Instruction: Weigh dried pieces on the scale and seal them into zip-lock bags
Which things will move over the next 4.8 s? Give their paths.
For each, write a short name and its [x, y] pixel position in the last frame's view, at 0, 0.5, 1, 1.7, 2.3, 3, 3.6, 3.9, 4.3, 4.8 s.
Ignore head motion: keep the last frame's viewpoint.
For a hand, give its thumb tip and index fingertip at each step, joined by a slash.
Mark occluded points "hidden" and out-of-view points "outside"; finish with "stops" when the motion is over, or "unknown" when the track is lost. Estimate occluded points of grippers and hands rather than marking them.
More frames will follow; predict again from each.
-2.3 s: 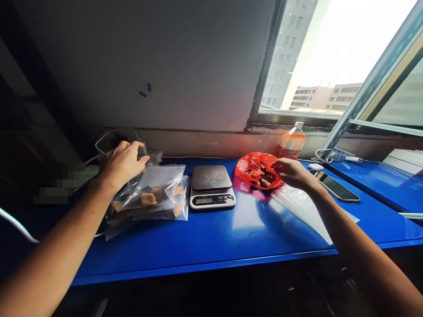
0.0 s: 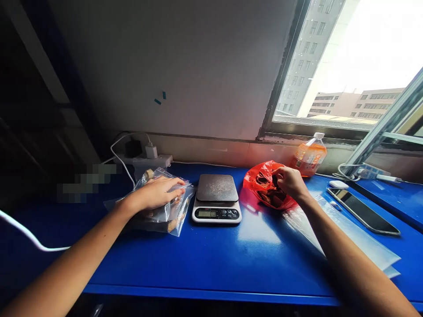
right hand: [281, 179]/[271, 176] [282, 174]/[275, 171] [282, 173]/[276, 169] [284, 177]/[275, 172] [285, 177]/[276, 171] [285, 176]/[275, 171] [284, 177]/[276, 174] [286, 174]/[278, 170] [284, 178]/[274, 170] [282, 178]/[273, 173]

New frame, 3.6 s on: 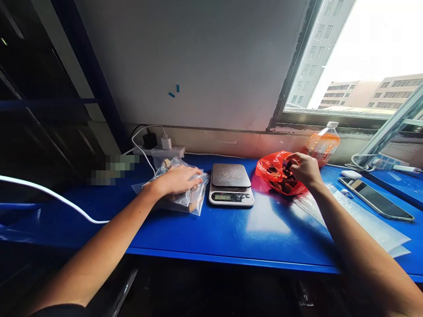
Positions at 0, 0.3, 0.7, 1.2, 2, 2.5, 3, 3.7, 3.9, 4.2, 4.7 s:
curled brown dried peel: hidden hidden hidden hidden hidden hidden hidden hidden [290, 166] [294, 173] [257, 179]
right hand: [294, 165]/[286, 163] [296, 163]/[287, 159] [293, 167]/[283, 160] [291, 167]/[282, 163] [290, 169]/[282, 164] [278, 168]/[278, 170] [280, 166]/[279, 168] [291, 169]/[283, 164] [294, 168]/[289, 165] [297, 174]/[289, 169] [259, 180]/[256, 176]

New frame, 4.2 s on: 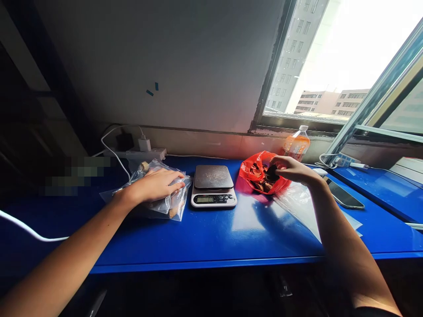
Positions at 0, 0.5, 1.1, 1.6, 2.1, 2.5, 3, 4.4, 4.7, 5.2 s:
curled brown dried peel: [272, 173] [239, 180] [219, 175] stops
right hand: [276, 173]/[269, 169] [241, 180]/[238, 177] [222, 170]/[220, 170] [261, 151]/[259, 151] [270, 172]/[263, 170] [268, 170]/[263, 168] [268, 167]/[263, 166] [235, 174]/[228, 176] [232, 184]/[221, 183] [264, 160]/[259, 159]

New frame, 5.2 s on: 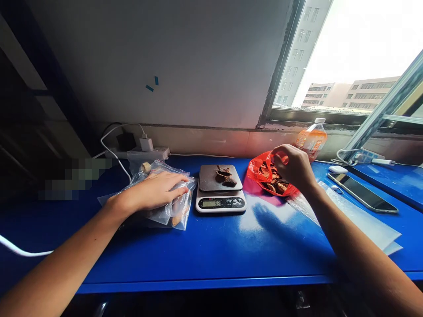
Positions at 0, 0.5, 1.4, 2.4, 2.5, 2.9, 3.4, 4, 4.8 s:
rounded brown dried peel: hidden hidden hidden [236, 172] [229, 175] [219, 187] [221, 182] [207, 177] [209, 181]
left hand: [188, 188]/[189, 180] [187, 189]/[188, 181] [188, 188]/[189, 180] [198, 182]/[198, 174] [208, 186]/[206, 177] [222, 195]/[223, 182] [223, 193]/[229, 171] [212, 184]/[212, 168] [182, 170]/[188, 173]
right hand: [276, 159]/[270, 157] [281, 178]/[274, 180] [273, 172]/[270, 173] [242, 171]/[234, 171] [233, 178]/[225, 177] [228, 189]/[216, 185] [232, 183]/[223, 173] [276, 150]/[271, 151] [280, 170]/[273, 170]

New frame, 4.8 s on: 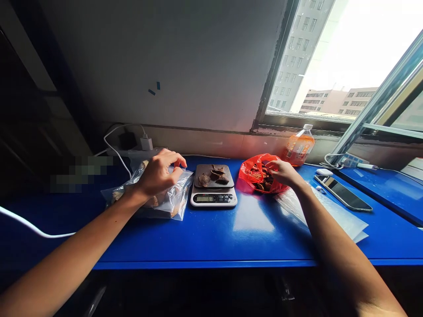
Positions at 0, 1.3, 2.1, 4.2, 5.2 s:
clear zip-lock bag: [327, 212] [327, 212] [320, 212] [183, 237] [185, 227]
left hand: [179, 167]/[184, 170] [188, 189]/[191, 191] [189, 183]/[194, 182] [207, 203]/[209, 202] unknown
right hand: [270, 171]/[264, 171] [269, 159]/[264, 150] [303, 194]/[293, 185] [330, 184]/[348, 198] [196, 216]/[207, 218]

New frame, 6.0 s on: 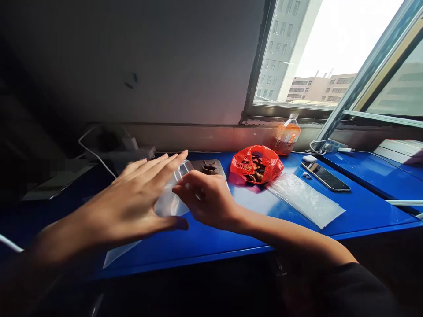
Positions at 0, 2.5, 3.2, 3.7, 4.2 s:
clear zip-lock bag: [163, 202] [155, 190] [160, 199] [191, 198] [200, 221]
right hand: [170, 191]/[179, 195] [139, 129]/[159, 149] [185, 164]/[194, 175] [205, 162]/[210, 156] [188, 179]/[179, 169]

